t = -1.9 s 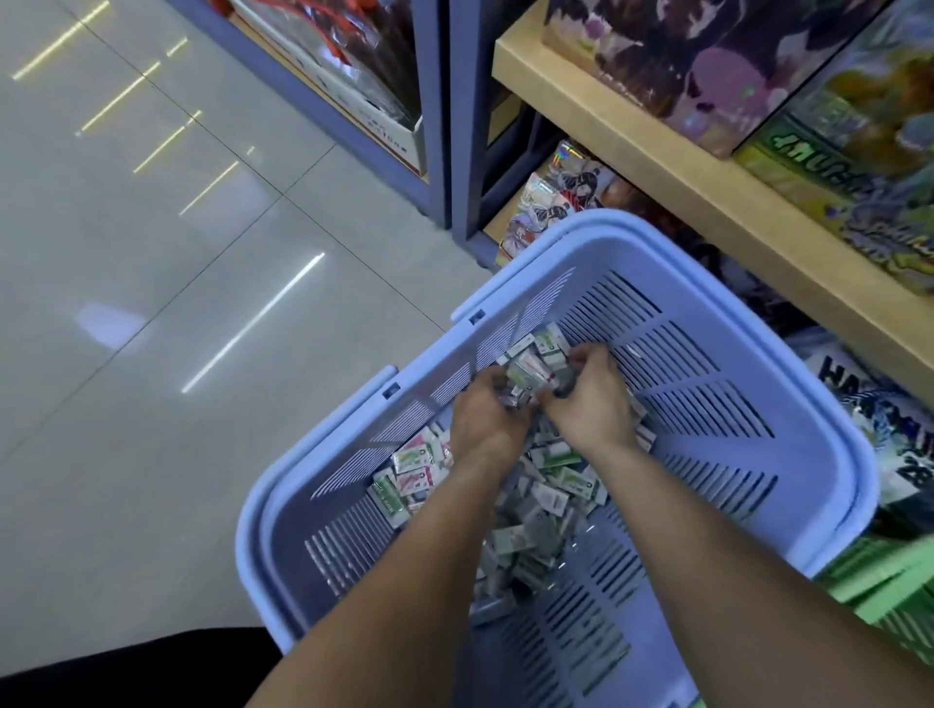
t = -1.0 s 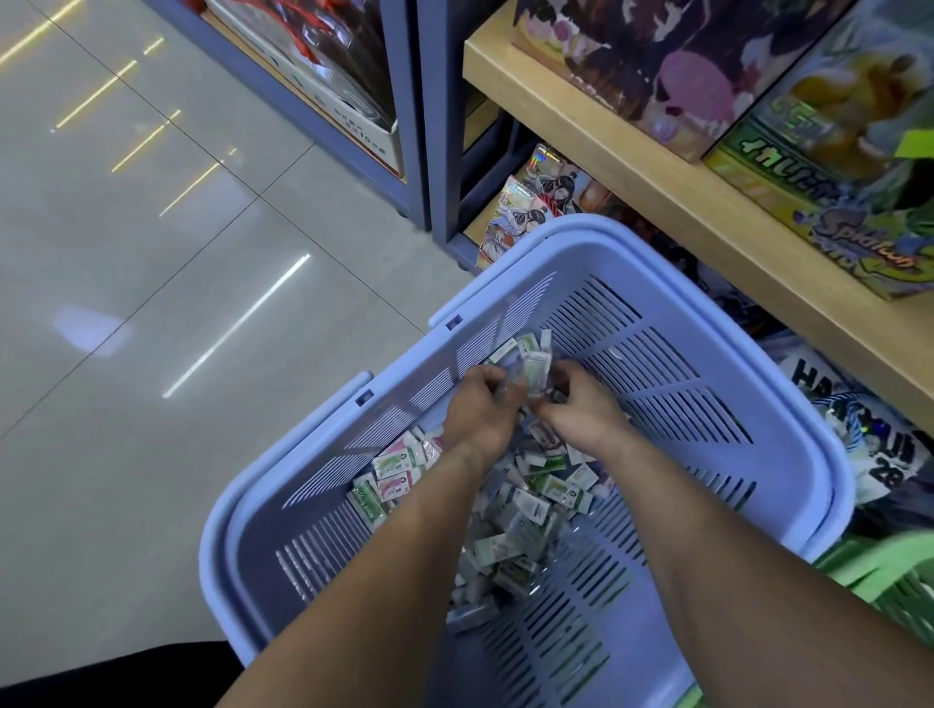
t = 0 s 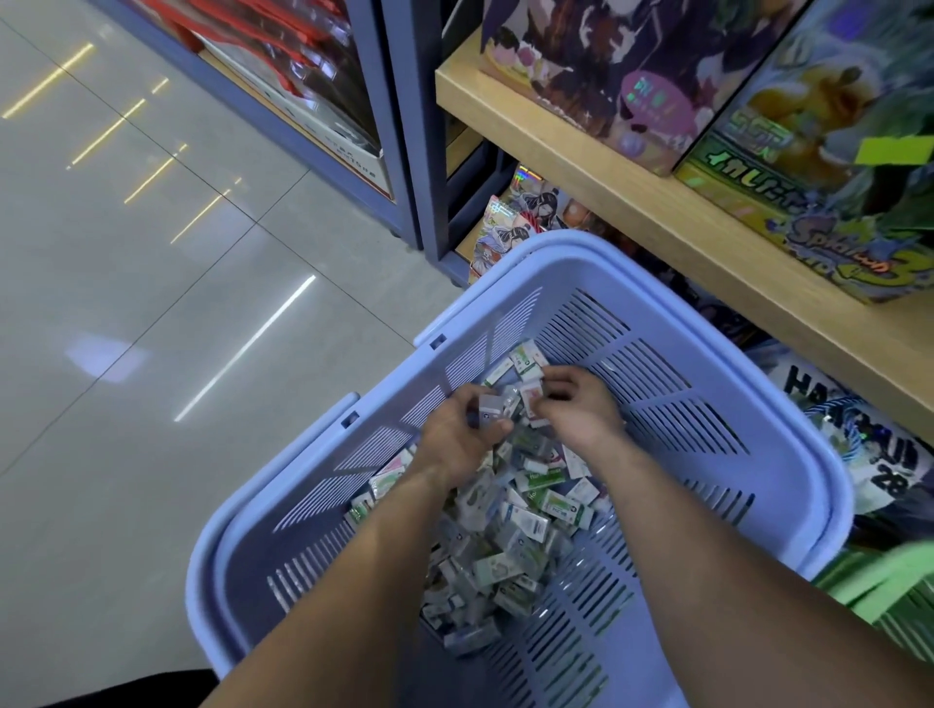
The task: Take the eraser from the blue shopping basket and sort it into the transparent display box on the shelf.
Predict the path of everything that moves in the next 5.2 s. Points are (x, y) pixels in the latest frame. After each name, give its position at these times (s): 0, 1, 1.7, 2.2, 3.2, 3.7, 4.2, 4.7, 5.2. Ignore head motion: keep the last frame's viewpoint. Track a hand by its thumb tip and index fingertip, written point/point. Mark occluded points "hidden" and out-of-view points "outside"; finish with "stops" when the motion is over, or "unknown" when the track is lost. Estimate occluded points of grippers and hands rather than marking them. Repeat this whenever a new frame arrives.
bunch of wrapped erasers: (492, 409) (514, 413) (510, 395) (585, 446) outside (702, 698) (632, 619) (532, 528) (652, 585)
left hand: (510, 418)/(499, 398) (539, 410)/(514, 406) (529, 403)/(514, 388) (606, 452)/(594, 405) outside/(832, 661) outside/(744, 540) (756, 639)/(662, 499) (621, 579)/(573, 488) (797, 651)/(690, 514)
right hand: (531, 398)/(539, 374) (536, 413)/(537, 387) (534, 402)/(532, 365) (629, 464)/(630, 419) outside (788, 702)/(841, 581) (707, 664)/(757, 561) (601, 589)/(638, 502) (702, 659)/(779, 560)

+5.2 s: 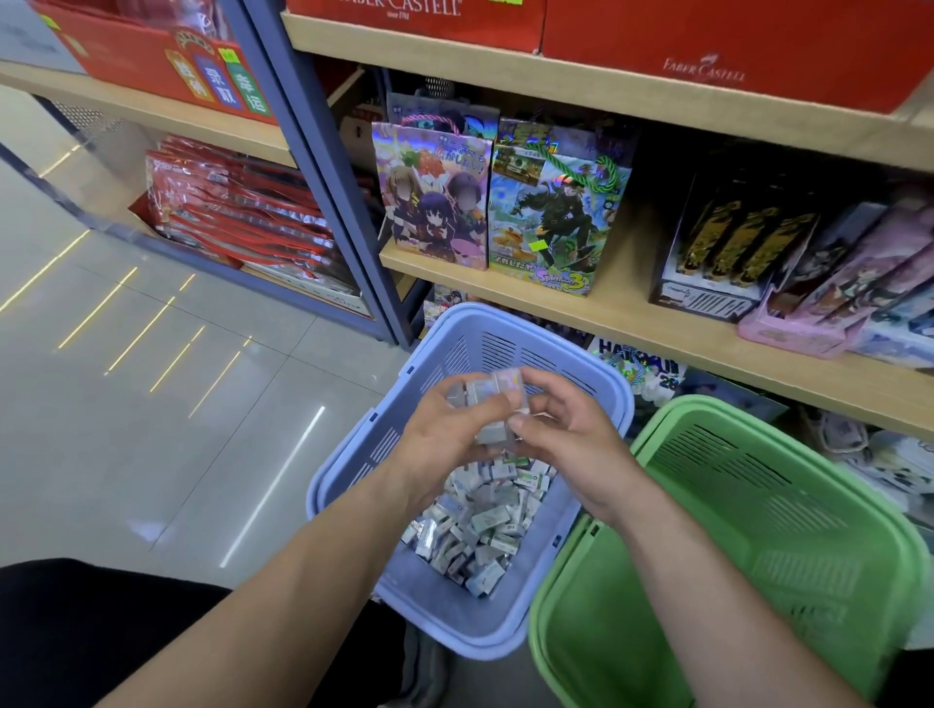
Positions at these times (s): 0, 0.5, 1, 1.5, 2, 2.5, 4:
bunch of wrapped erasers: (486, 404) (542, 370) (835, 154) outside outside outside outside
pale pink wrapped eraser: (509, 384) (618, 391) outside outside outside hidden hidden
left hand: (520, 397)/(503, 384) (587, 381)/(562, 349) (907, 197)/(901, 113) outside outside outside outside
right hand: (506, 421)/(510, 374) (604, 386)/(613, 350) outside outside outside outside outside

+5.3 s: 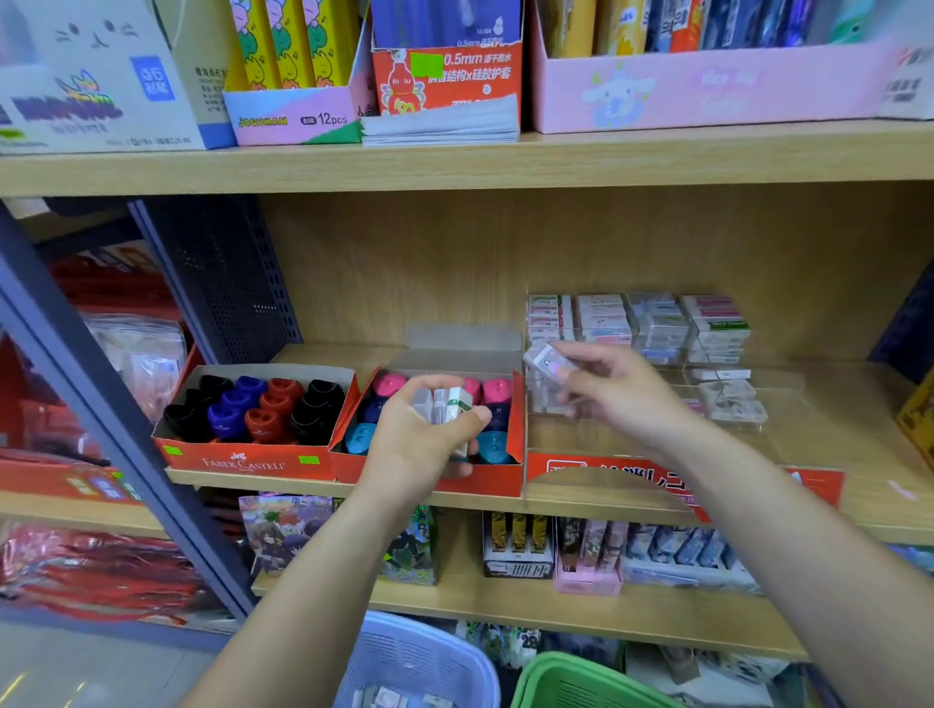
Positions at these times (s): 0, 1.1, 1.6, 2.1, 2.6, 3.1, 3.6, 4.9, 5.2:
white eraser with green stripe: (457, 407) (473, 393) (559, 376) (555, 375) hidden hidden hidden hidden hidden
small white wrapped eraser: hidden hidden (462, 419) (458, 415) (489, 412) (568, 350) (547, 362) hidden hidden
left hand: (487, 411)/(466, 386) (478, 396)/(473, 375) (467, 422)/(477, 401) (461, 414)/(466, 396) (489, 412)/(495, 390) (478, 436)/(474, 416) (463, 426)/(469, 406) (517, 406)/(509, 375) (537, 415)/(526, 390)
right hand: (559, 377)/(542, 353) (505, 360)/(493, 352) (553, 356)/(540, 348) (567, 356)/(555, 361) (496, 398)/(492, 397) (576, 340)/(576, 329) (561, 351)/(549, 350) (587, 351)/(579, 337) (567, 342)/(555, 339)

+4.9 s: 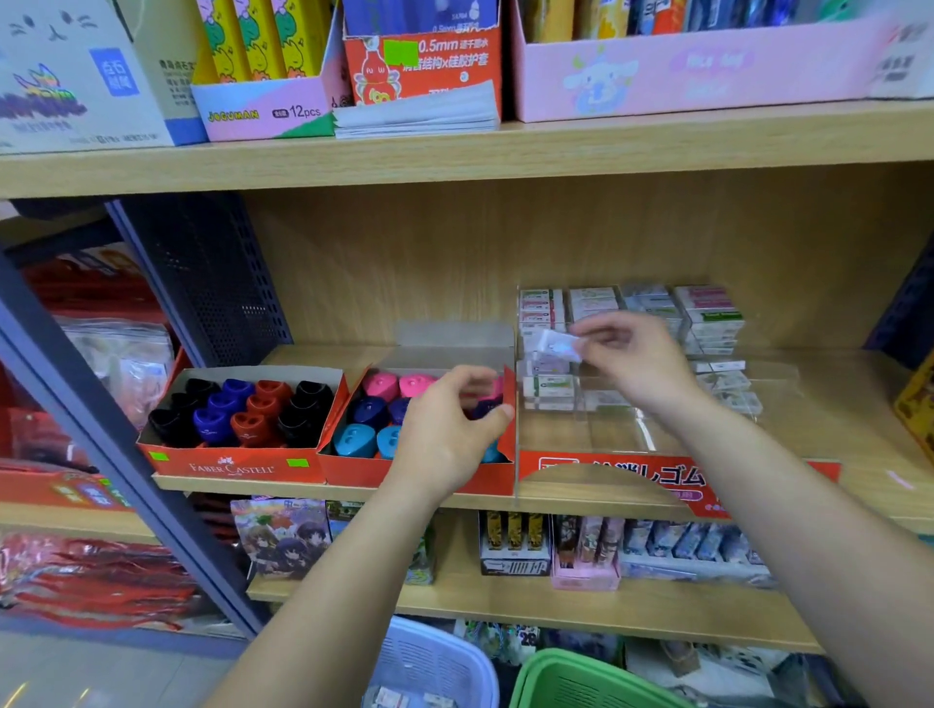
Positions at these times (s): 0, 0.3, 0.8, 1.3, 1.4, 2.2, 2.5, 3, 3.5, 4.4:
pale blue wrapped eraser: (559, 346) (544, 348) (540, 359) hidden hidden hidden hidden hidden hidden hidden
left hand: (507, 403)/(498, 372) (528, 412)/(516, 386) (508, 416)/(498, 388) (325, 686)/(312, 647) outside/(306, 699) outside outside outside outside outside
right hand: (578, 345)/(569, 331) (559, 336)/(547, 334) (550, 352)/(549, 344) (373, 666)/(370, 599) (377, 706)/(379, 647) outside outside outside outside outside

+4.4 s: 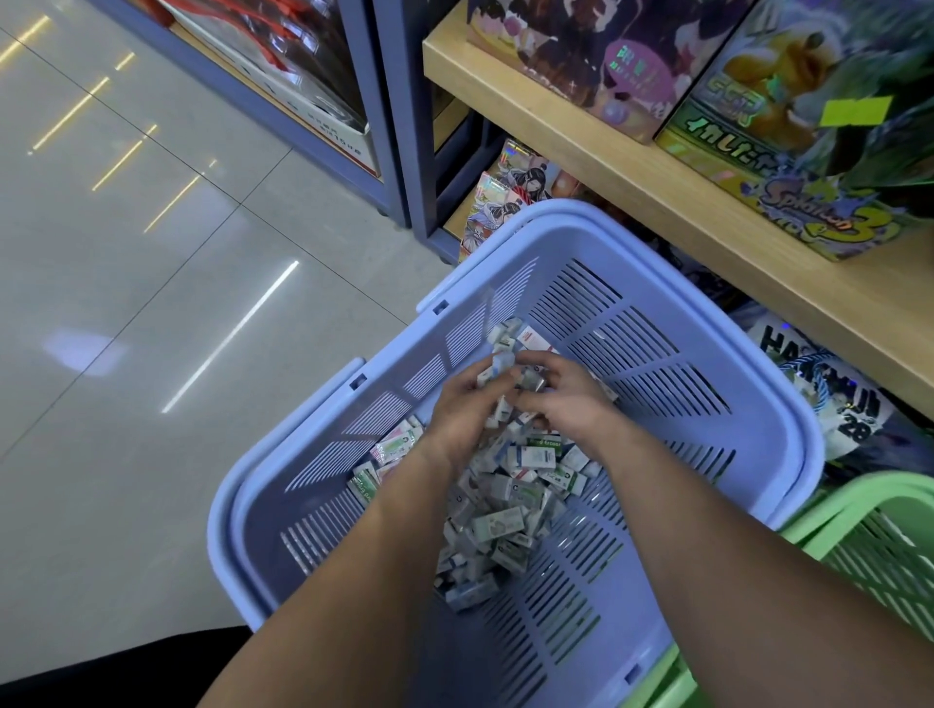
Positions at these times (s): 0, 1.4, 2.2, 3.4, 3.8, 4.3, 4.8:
bunch of wrapped erasers: (502, 371) (482, 377) (491, 385) hidden hidden hidden hidden
left hand: (516, 364)/(517, 354) (519, 390)/(495, 367) (518, 421)/(505, 379) unknown
right hand: (504, 393)/(508, 357) (518, 403)/(505, 373) (555, 382)/(562, 374) unknown

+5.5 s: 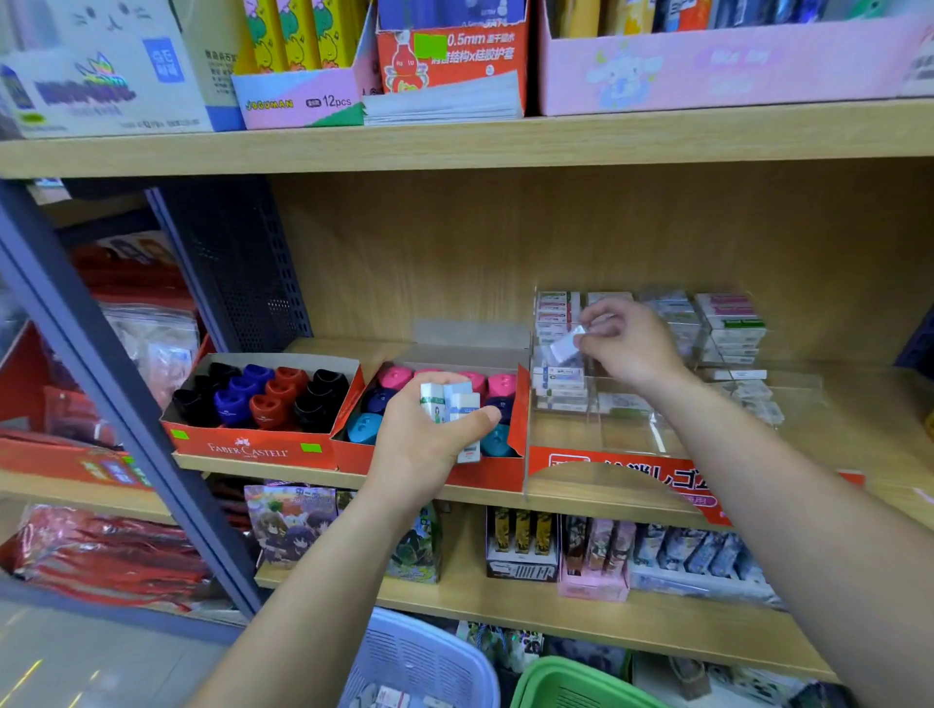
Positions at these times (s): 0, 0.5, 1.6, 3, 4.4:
bunch of wrapped erasers: (450, 409) (451, 399) (452, 406) (453, 398) (483, 414)
white eraser with blue stripe: (464, 412) (463, 396) (505, 396) (555, 338) hidden
light blue sleeved eraser: hidden hidden (470, 409) (472, 402) (542, 407)
left hand: (496, 408)/(472, 390) (497, 392)/(471, 382) (494, 408)/(480, 383) (488, 411)/(466, 381) (533, 419)/(518, 403)
right hand: (577, 339)/(578, 322) (545, 365)/(533, 356) (508, 410)/(498, 387) (574, 333)/(575, 327) (554, 399)/(545, 371)

